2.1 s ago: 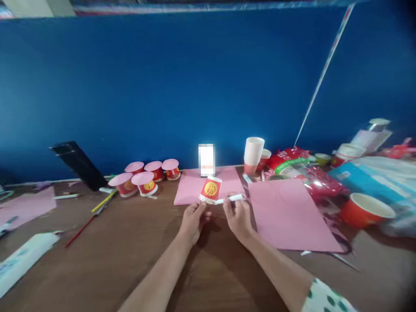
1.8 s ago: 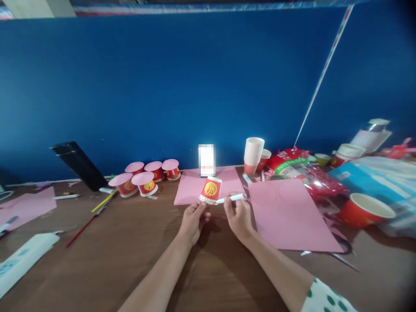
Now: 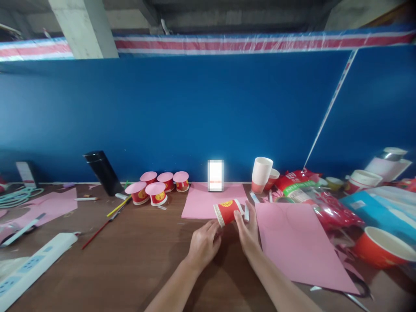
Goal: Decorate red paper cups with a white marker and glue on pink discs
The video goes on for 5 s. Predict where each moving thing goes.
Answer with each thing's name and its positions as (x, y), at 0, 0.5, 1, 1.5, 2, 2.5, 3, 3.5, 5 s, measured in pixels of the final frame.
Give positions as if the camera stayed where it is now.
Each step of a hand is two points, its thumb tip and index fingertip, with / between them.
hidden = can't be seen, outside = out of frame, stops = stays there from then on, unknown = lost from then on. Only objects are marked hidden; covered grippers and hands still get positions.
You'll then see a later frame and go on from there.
red paper cup with white base: (228, 211) (225, 214) (226, 218) (219, 222) (220, 211) (220, 209) (219, 209) (209, 210) (204, 202)
white marker: (246, 212) (243, 212) (238, 214) (231, 220) (244, 212) (240, 211) stops
left hand: (217, 234)/(224, 225) (216, 228)/(210, 210) (217, 233)/(219, 214) (220, 232)/(210, 212) (210, 224)/(202, 206) (211, 226)/(207, 208) (211, 224)/(206, 207) (197, 213)/(198, 208) (166, 200)/(162, 199)
right hand: (237, 211)/(247, 200) (228, 218)/(242, 201) (224, 222)/(236, 204) (226, 228)/(226, 212) (237, 214)/(239, 203) (236, 214)/(234, 205) (234, 216)/(233, 206) stops

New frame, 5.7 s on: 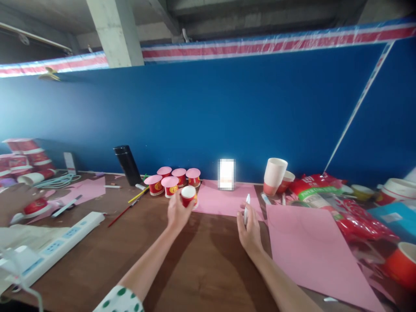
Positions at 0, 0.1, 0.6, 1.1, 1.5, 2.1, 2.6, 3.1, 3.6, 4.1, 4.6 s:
red paper cup with white base: (188, 197) (170, 199) (157, 196) stops
red paper cup with pink disc: (170, 186) (170, 186) (170, 186) (170, 186) (173, 186) (181, 188) (181, 188) (195, 190) (212, 203) stops
white marker: (246, 210) (246, 209) (246, 210) (244, 210) (243, 209) (242, 210) (243, 210) (242, 212) (236, 215) (227, 220) (230, 221)
left hand: (192, 199)/(183, 190) (176, 200)/(165, 192) (163, 196)/(147, 189) (185, 196)/(173, 188) (184, 195)/(175, 189) (186, 195)/(175, 192) (189, 192)/(170, 188) (199, 194)/(192, 191) (208, 205)/(212, 202) stops
right hand: (241, 212)/(242, 203) (240, 213)/(241, 203) (240, 213)/(241, 203) (239, 213)/(240, 204) (238, 213)/(239, 203) (237, 213)/(238, 204) (237, 214)/(238, 204) (234, 215)/(240, 202) (228, 222)/(230, 207) (221, 228)/(221, 211) (225, 226)/(223, 214)

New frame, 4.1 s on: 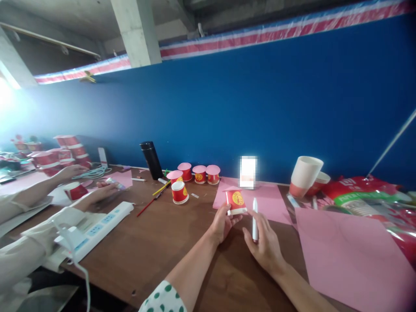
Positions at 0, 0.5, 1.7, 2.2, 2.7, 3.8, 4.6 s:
red paper cup with pink disc: (235, 201) (235, 201) (242, 206) stops
white marker: (255, 220) (259, 222) (263, 230) stops
right hand: (247, 228)/(248, 210) (252, 227)/(251, 213) (259, 231)/(255, 227) (258, 231)/(255, 226) (258, 231)/(255, 227) (260, 230)/(258, 226) (259, 231)/(256, 230)

